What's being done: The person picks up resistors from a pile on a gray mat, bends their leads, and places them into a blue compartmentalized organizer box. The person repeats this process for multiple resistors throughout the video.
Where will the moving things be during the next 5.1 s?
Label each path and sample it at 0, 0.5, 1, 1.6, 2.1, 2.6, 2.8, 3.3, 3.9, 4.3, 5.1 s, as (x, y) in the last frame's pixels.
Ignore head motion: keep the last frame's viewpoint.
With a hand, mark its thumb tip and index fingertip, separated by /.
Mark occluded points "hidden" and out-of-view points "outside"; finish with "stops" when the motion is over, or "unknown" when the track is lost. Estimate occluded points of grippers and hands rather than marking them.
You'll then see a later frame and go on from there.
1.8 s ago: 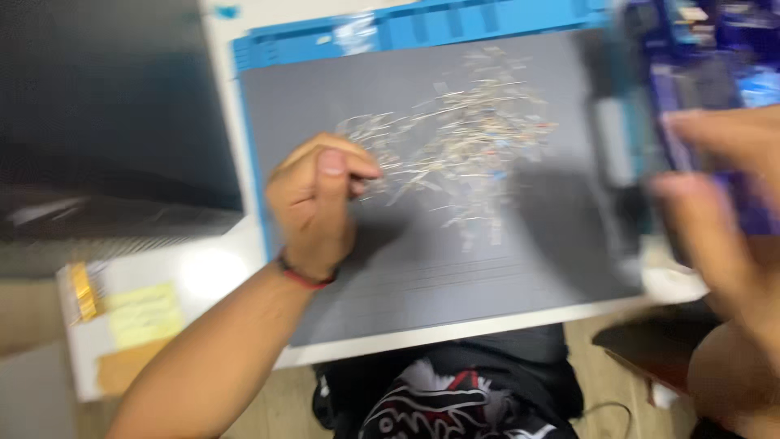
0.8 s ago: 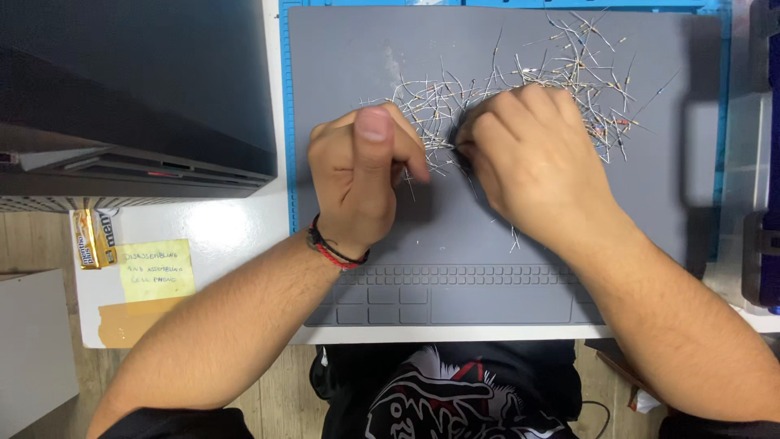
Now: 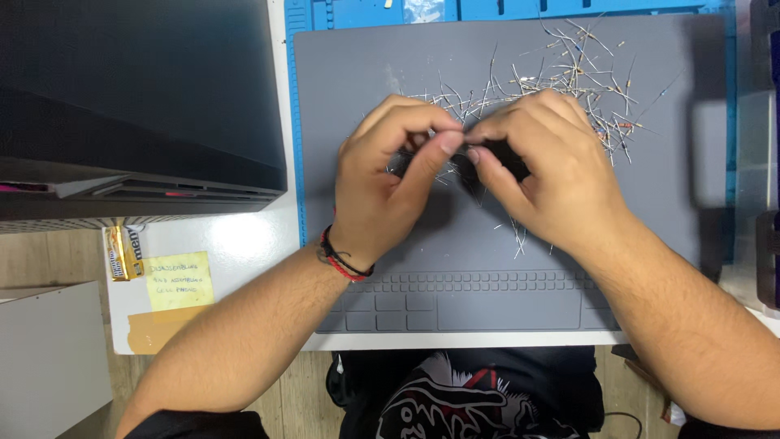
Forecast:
small blue resistor: (466, 139) (479, 156) (482, 160) (488, 160) (493, 155) (494, 162) (494, 166) (491, 157) (497, 163) (480, 150) (496, 168)
left hand: (452, 134)/(457, 133) (470, 154)/(467, 154) (461, 155)/(463, 156) (454, 155)/(455, 161) (464, 159)/(457, 109) (478, 159)/(473, 157) (479, 166)/(474, 165) (475, 154)/(471, 157) (484, 164)/(488, 167) (471, 151)/(474, 151) (485, 173)/(487, 171)
right hand: (476, 150)/(478, 141) (478, 151)/(495, 154) (480, 150)/(496, 165) (487, 156)/(513, 167) (494, 149)/(513, 156) (496, 158)/(509, 155) (498, 157)/(506, 161) (499, 149)/(508, 154) (494, 163)/(507, 160) (504, 149)/(520, 150) (502, 164)/(512, 166)

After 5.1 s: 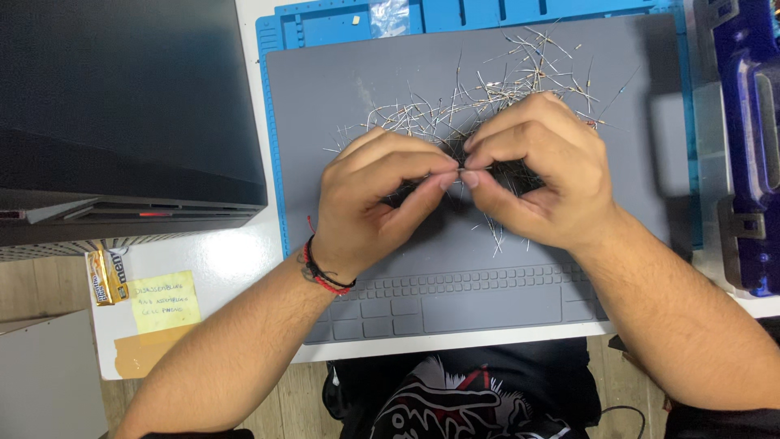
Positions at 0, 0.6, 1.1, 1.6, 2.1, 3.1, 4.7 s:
small blue resistor: (461, 169) (467, 194) (449, 189) (450, 190) (446, 181) (476, 170) hidden
left hand: (450, 175)/(452, 172) (461, 192)/(462, 198) (451, 189)/(442, 195) (453, 190)/(442, 198) (448, 182)/(444, 183) (446, 174)/(448, 176) (435, 156)/(427, 157)
right hand: (466, 166)/(476, 167) (465, 191)/(479, 189) (477, 191)/(493, 180) (475, 180)/(483, 181) (523, 173)/(531, 164) (472, 167)/(478, 154) outside

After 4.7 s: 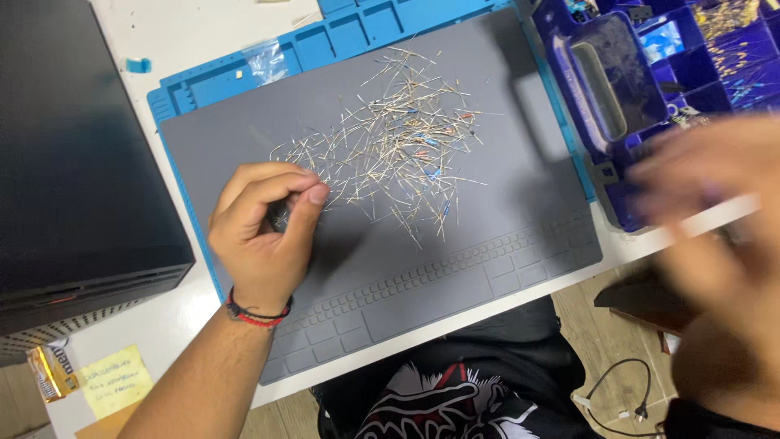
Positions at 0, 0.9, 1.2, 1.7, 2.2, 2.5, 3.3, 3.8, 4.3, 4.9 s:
small blue resistor: hidden hidden (451, 189) (449, 206) (459, 211) (471, 217) (454, 211) (408, 229) (404, 234) (409, 237)
left hand: (320, 183)/(311, 186) (362, 218)/(363, 210) (406, 245)/(407, 233) (434, 258)/(429, 249) (410, 249)/(407, 248) (407, 253)/(404, 252) (408, 245)/(410, 235) (402, 239)/(407, 240) stops
right hand: (659, 198)/(650, 197) (446, 198)/(450, 193) (461, 186)/(457, 174) (460, 207)/(452, 202) (462, 211)/(459, 201) (481, 213)/(477, 208) (457, 204)/(454, 203) (414, 221)/(414, 224) (413, 227)/(408, 229) (417, 232)/(413, 228)

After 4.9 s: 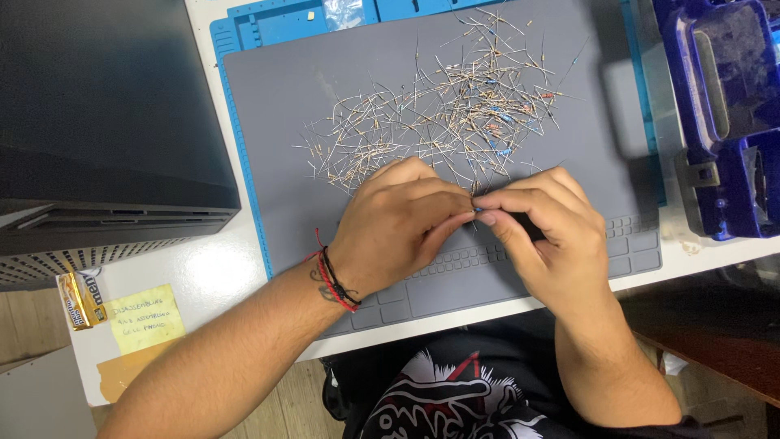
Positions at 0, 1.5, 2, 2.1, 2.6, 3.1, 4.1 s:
small blue resistor: hidden (547, 173) (547, 173) (547, 173) (547, 173) (546, 174) (484, 213)
left hand: (472, 213)/(471, 211) (477, 224)/(477, 228) (475, 222)/(478, 227) (475, 224)/(475, 228) (463, 213)/(445, 233) (460, 212)/(433, 238) (471, 211)/(473, 213)

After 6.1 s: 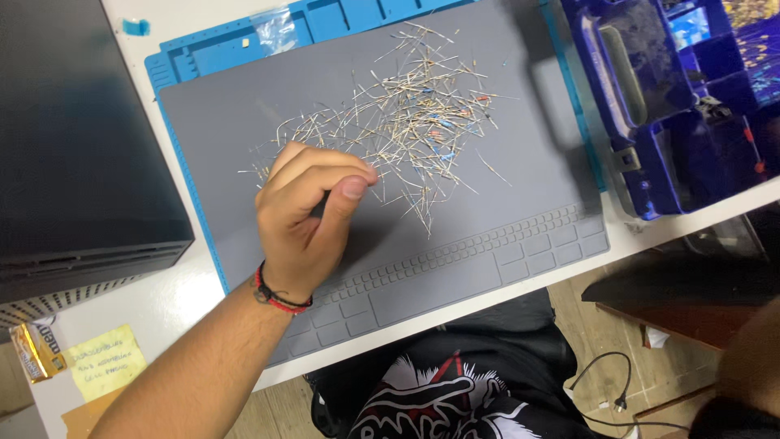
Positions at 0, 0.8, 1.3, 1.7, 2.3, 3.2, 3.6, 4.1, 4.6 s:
small blue resistor: hidden (409, 208) (377, 167) (370, 170) (378, 174) (384, 181) (389, 175) hidden hidden
left hand: (354, 174)/(369, 186) (355, 183)/(373, 198) (371, 170)/(370, 165) (354, 170)/(360, 174) (362, 174)/(366, 177) (357, 182)/(363, 184) (342, 177)/(347, 181) (319, 171)/(313, 173) (328, 170)/(324, 173)
right hand: (701, 189)/(691, 153) (423, 211)/(421, 205) (383, 160)/(388, 167) (380, 168)/(384, 165) (384, 174)/(391, 168) (391, 183)/(409, 174) (397, 167)/(409, 168) unknown

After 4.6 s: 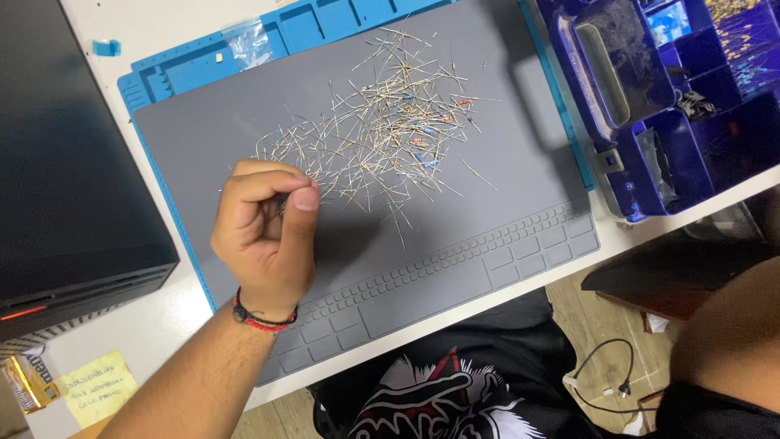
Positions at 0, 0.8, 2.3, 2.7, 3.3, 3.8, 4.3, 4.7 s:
small blue resistor: hidden (383, 207) (365, 183) (348, 170) (386, 172) hidden hidden hidden
left hand: (303, 186)/(299, 190) (306, 180)/(305, 182) (354, 186)/(353, 191) (320, 176)/(327, 174) (338, 188)/(337, 191) (326, 187)/(326, 194) (338, 190)/(336, 196) (349, 206)/(344, 172)
right hand: (757, 133)/(743, 131) (392, 199)/(387, 197) (373, 172)/(373, 174) (375, 175)/(377, 154) (404, 170)/(409, 173) unknown

